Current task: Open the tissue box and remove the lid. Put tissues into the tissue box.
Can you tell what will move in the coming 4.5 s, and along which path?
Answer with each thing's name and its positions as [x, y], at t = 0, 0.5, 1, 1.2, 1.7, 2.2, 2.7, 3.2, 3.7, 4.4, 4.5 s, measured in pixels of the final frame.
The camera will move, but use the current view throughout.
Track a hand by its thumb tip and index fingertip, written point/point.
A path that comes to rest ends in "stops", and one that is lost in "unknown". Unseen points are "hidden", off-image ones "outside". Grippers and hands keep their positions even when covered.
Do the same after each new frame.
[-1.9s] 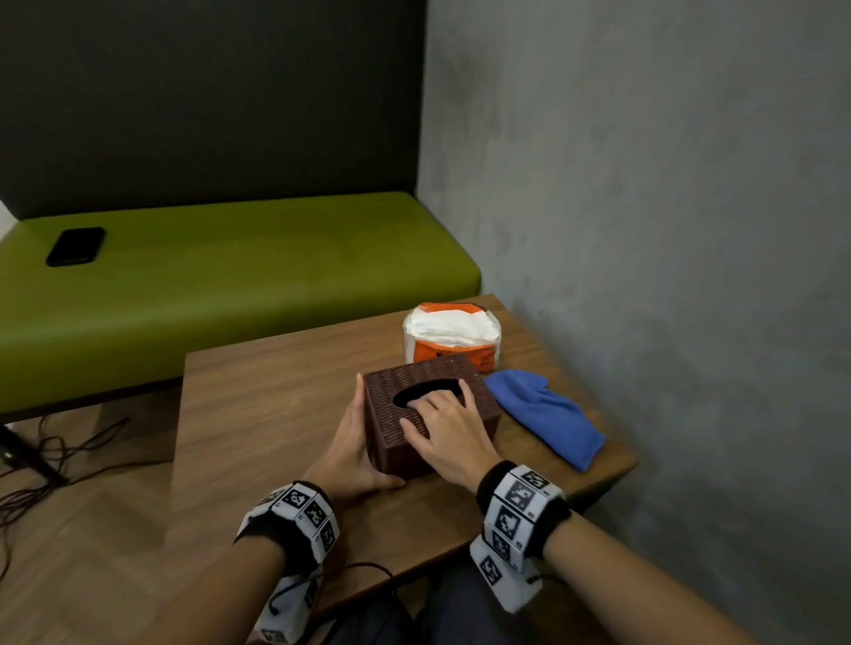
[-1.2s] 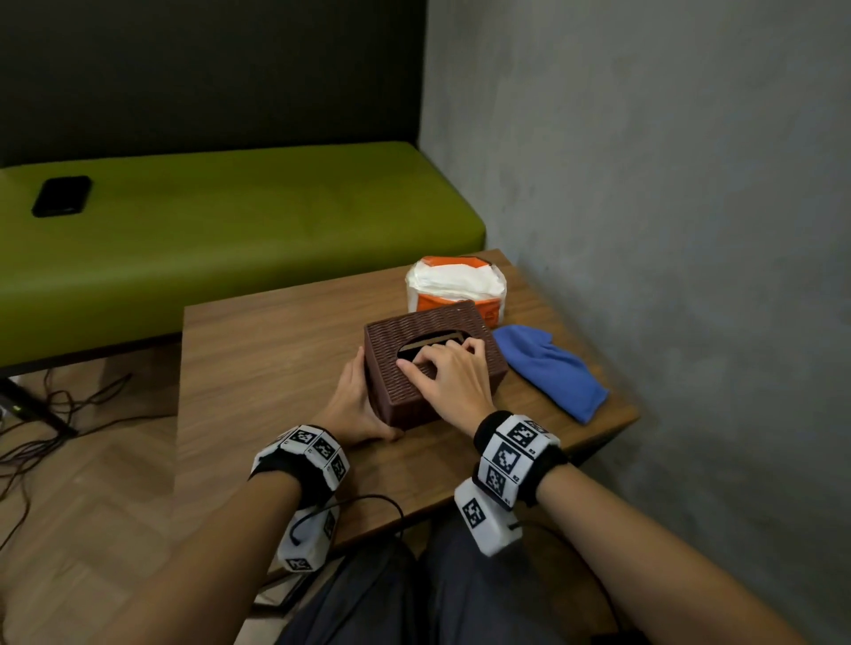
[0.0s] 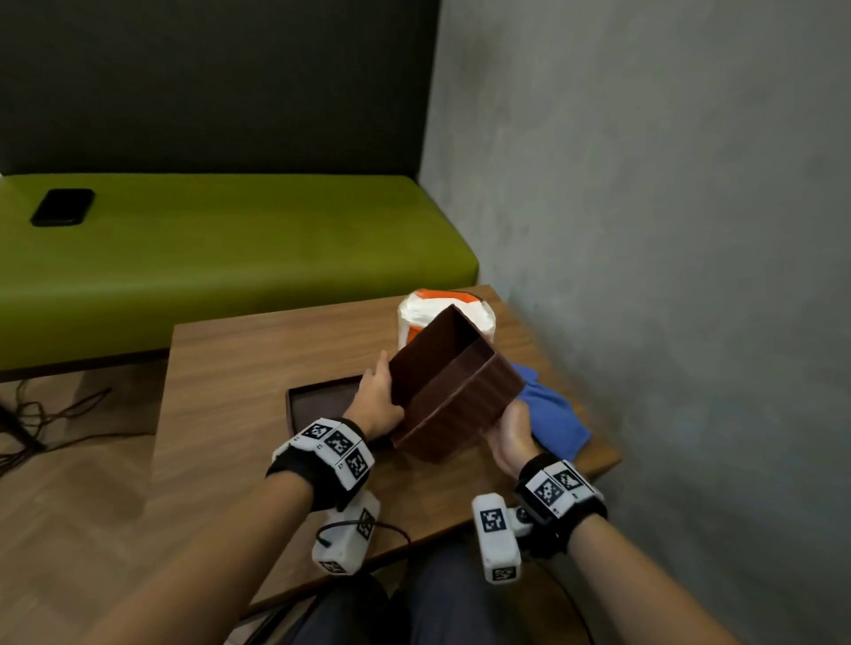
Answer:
brown woven tissue box: [453, 384] [462, 398] [398, 411] [399, 411] [404, 420] stops
stack of white tissues: [432, 311] [432, 311] [432, 311] [432, 311] [432, 311] [469, 281] [464, 287] [461, 291] [460, 291] [426, 339] [407, 374]
orange plastic tissue wrapper: [445, 314] [445, 314] [445, 314] [445, 314] [466, 296] [449, 317] stops
left hand: [400, 409]/[380, 348] [406, 376]/[406, 369] [343, 374]/[338, 397] [344, 372]/[339, 394] [407, 290]/[411, 290] [420, 326]/[414, 327] [435, 318]/[413, 321] [434, 322]/[408, 320] [414, 281]/[401, 307] [403, 315]/[410, 328] [381, 364]/[390, 353]
right hand: [507, 386]/[479, 376] [512, 374]/[497, 377] [461, 384]/[450, 391] [460, 385]/[445, 397] [495, 310]/[489, 312] [457, 319]/[474, 317] [447, 304]/[466, 311] [451, 302]/[465, 306] [458, 296]/[468, 297] [449, 319]/[454, 318] [427, 337]/[449, 333]

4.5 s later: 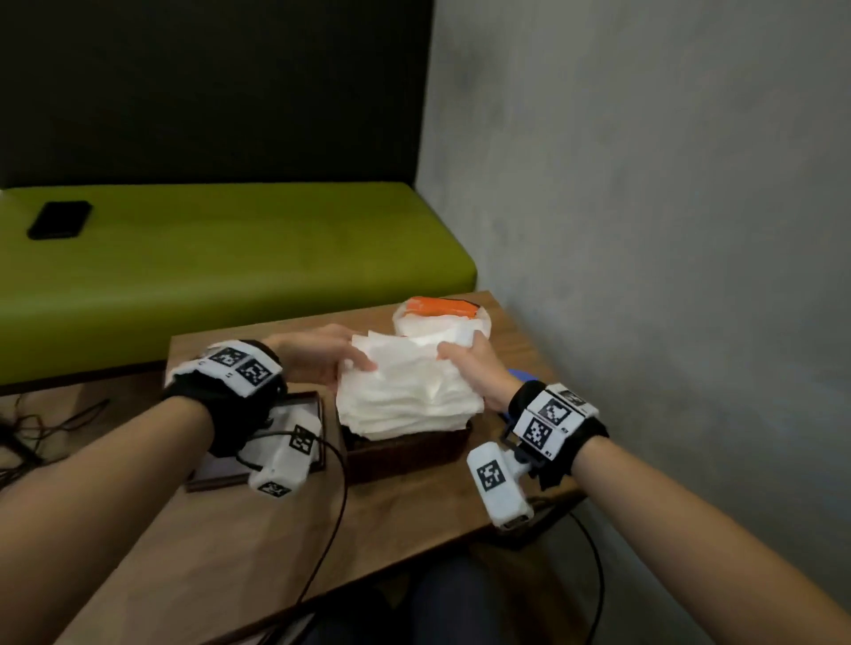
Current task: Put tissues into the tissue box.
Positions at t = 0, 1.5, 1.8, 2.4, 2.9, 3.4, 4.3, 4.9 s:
stack of white tissues: [406, 386] [401, 419] [404, 414] [398, 419] [413, 417] stops
orange plastic tissue wrapper: [441, 318] [441, 318] [441, 318] [441, 318] [443, 327] [446, 327] [440, 338] [440, 343]
left hand: [380, 373]/[389, 362] [384, 427]/[386, 401] [406, 422]/[388, 395] [382, 424]/[385, 420] [409, 357]/[405, 343] [419, 340]/[406, 331] [418, 354]/[413, 335] [418, 355]/[410, 335]
right hand: [426, 345]/[448, 340] [417, 434]/[411, 410] [392, 404]/[409, 382] [413, 434]/[408, 400] [475, 327]/[468, 334] [454, 330]/[466, 333] [451, 352]/[471, 333] [449, 343]/[463, 334]

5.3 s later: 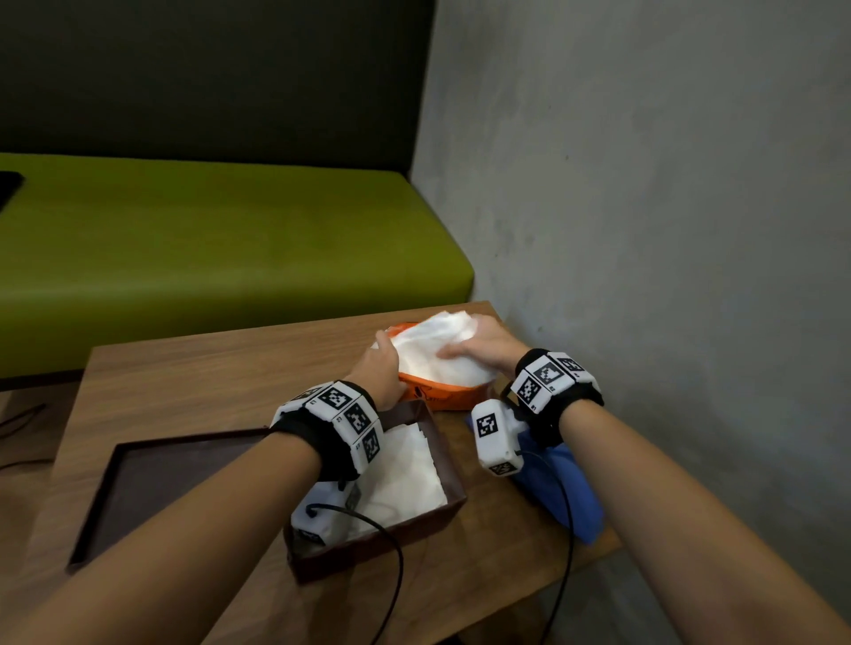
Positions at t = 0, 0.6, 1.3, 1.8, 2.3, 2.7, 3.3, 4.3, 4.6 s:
stack of white tissues: [441, 350] [466, 308] [397, 375] [374, 459] [387, 471] [394, 468] [373, 477] [375, 461] [378, 460]
orange plastic tissue wrapper: [439, 379] [421, 364] [412, 359] [403, 354] stops
left hand: [408, 382]/[385, 342] [404, 349]/[393, 335] [359, 355]/[377, 350] [323, 455]/[312, 416] [322, 441]/[340, 408] [377, 480]/[368, 427] [351, 388]/[340, 367] [398, 502]/[422, 461] [377, 508]/[407, 453]
right hand: [436, 355]/[448, 333] [484, 297]/[491, 278] [436, 352]/[425, 329] [402, 416]/[430, 384] [405, 438]/[430, 405] [416, 397]/[415, 394] [412, 418]/[410, 408] [418, 450]/[413, 437] [420, 469]/[415, 442]

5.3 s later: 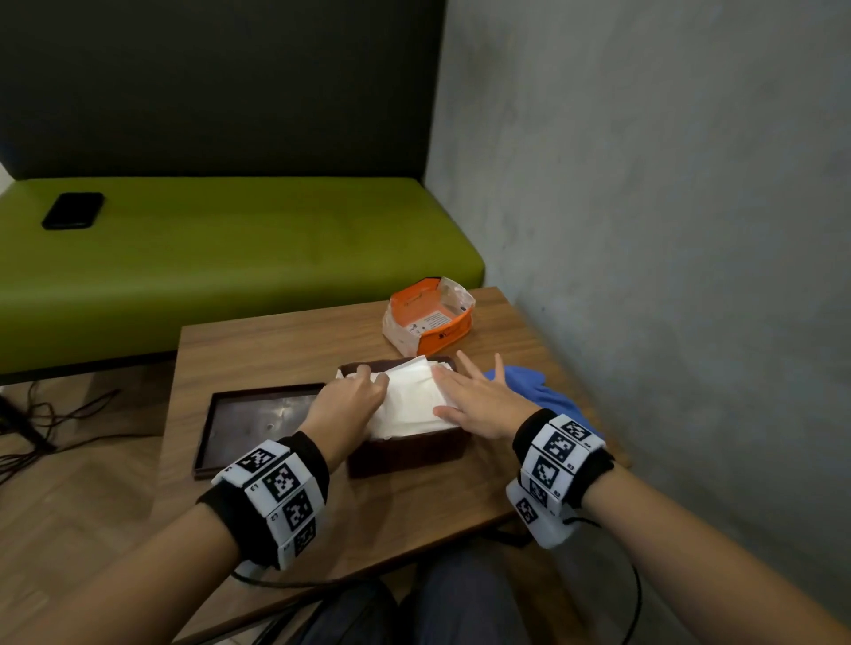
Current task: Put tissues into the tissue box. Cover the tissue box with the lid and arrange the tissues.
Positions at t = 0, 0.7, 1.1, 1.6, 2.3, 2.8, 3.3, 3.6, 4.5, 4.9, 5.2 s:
flat dark brown lid: [259, 426] [259, 426] [259, 426] [259, 426] [259, 426] [260, 428] [287, 303] [411, 275] [400, 388] [396, 380] [395, 381]
left hand: [366, 403]/[381, 377] [367, 406]/[370, 389] [366, 413]/[386, 380] [398, 412]/[376, 383] [415, 429]/[410, 375] [329, 454]/[316, 430] [300, 328]/[293, 320] [404, 278]/[406, 272] [383, 448]/[365, 328] [342, 413]/[354, 410] [347, 422]/[371, 409]
right hand: [435, 403]/[433, 363] [420, 399]/[418, 362] [420, 407]/[416, 363] [455, 409]/[446, 378] [411, 420]/[413, 371] [411, 428]/[431, 444] [397, 405]/[404, 378] [394, 355]/[447, 248] [427, 438]/[375, 355] [425, 433]/[374, 342] [427, 434]/[374, 341]

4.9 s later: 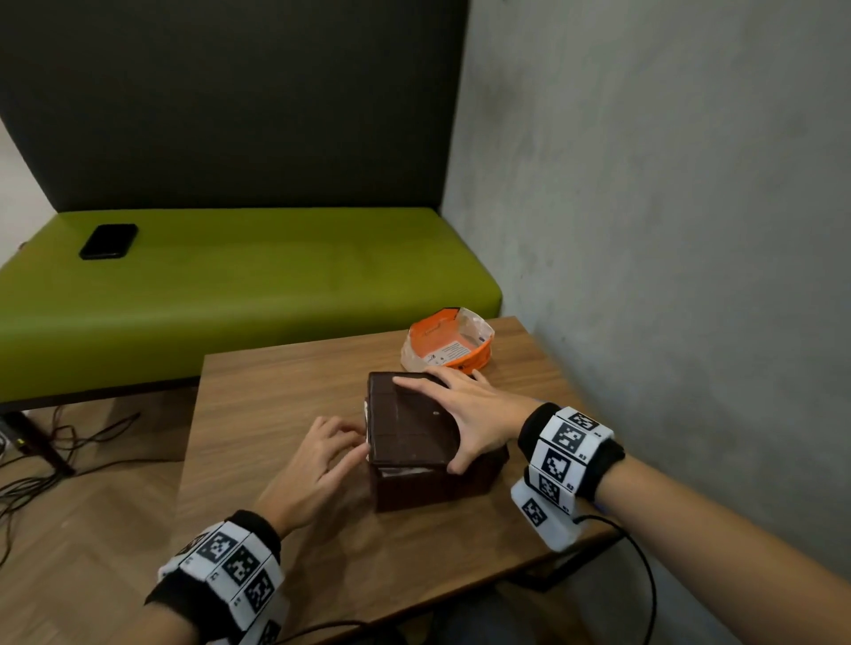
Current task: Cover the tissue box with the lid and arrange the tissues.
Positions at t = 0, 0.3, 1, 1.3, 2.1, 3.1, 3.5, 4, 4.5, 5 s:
flat dark brown lid: [423, 420] [422, 421] [425, 424] [435, 425] [438, 421] [439, 412] [433, 419] [434, 415] [434, 413] [436, 420]
left hand: [365, 451]/[375, 445] [369, 459]/[392, 444] [405, 473]/[408, 374] [413, 480]/[410, 378] [423, 473]/[418, 393] [408, 450]/[391, 373] [401, 474]/[386, 368] [399, 460]/[367, 375] [402, 455]/[390, 406] [415, 469]/[409, 368]
right hand: [447, 471]/[395, 375] [449, 472]/[396, 374] [439, 473]/[410, 379] [474, 481]/[456, 377] [479, 465]/[446, 379] [475, 466]/[453, 384] [466, 476]/[444, 392] [464, 467]/[445, 390] [461, 468]/[443, 390] [463, 471]/[446, 396]

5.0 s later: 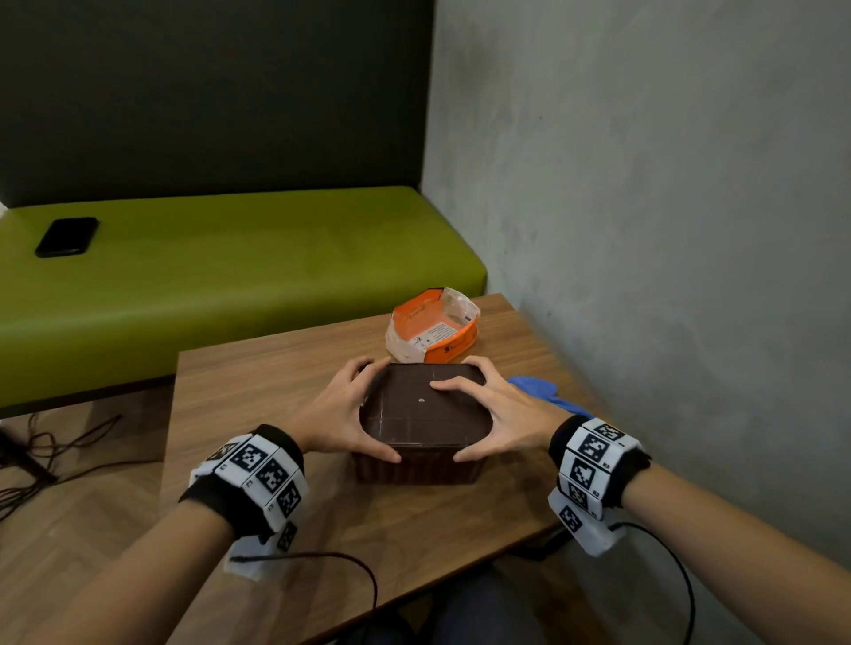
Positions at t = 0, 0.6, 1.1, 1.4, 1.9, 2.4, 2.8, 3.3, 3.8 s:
brown woven tissue box: [419, 465] [419, 465] [429, 470] [421, 397] [419, 435] [417, 441] stops
flat dark brown lid: [422, 406] [418, 419] [427, 414] [418, 426] hidden hidden hidden hidden hidden
stack of white tissues: hidden hidden hidden hidden [419, 389] [414, 412] [414, 413] [416, 407] [417, 407]
left hand: [403, 458]/[392, 353] [402, 483]/[391, 372] [397, 369]/[366, 396] [373, 333]/[370, 348] [385, 400]/[344, 357] [399, 410]/[398, 392] [408, 412]/[402, 400] [395, 388]/[404, 388] [399, 394]/[401, 391]
right hand: [453, 455]/[432, 380] [459, 476]/[433, 366] [447, 379]/[468, 413] [482, 355]/[471, 386] [462, 435]/[471, 387] [425, 411]/[424, 394] [420, 400]/[421, 398] [431, 404]/[434, 396] [438, 387]/[439, 390]

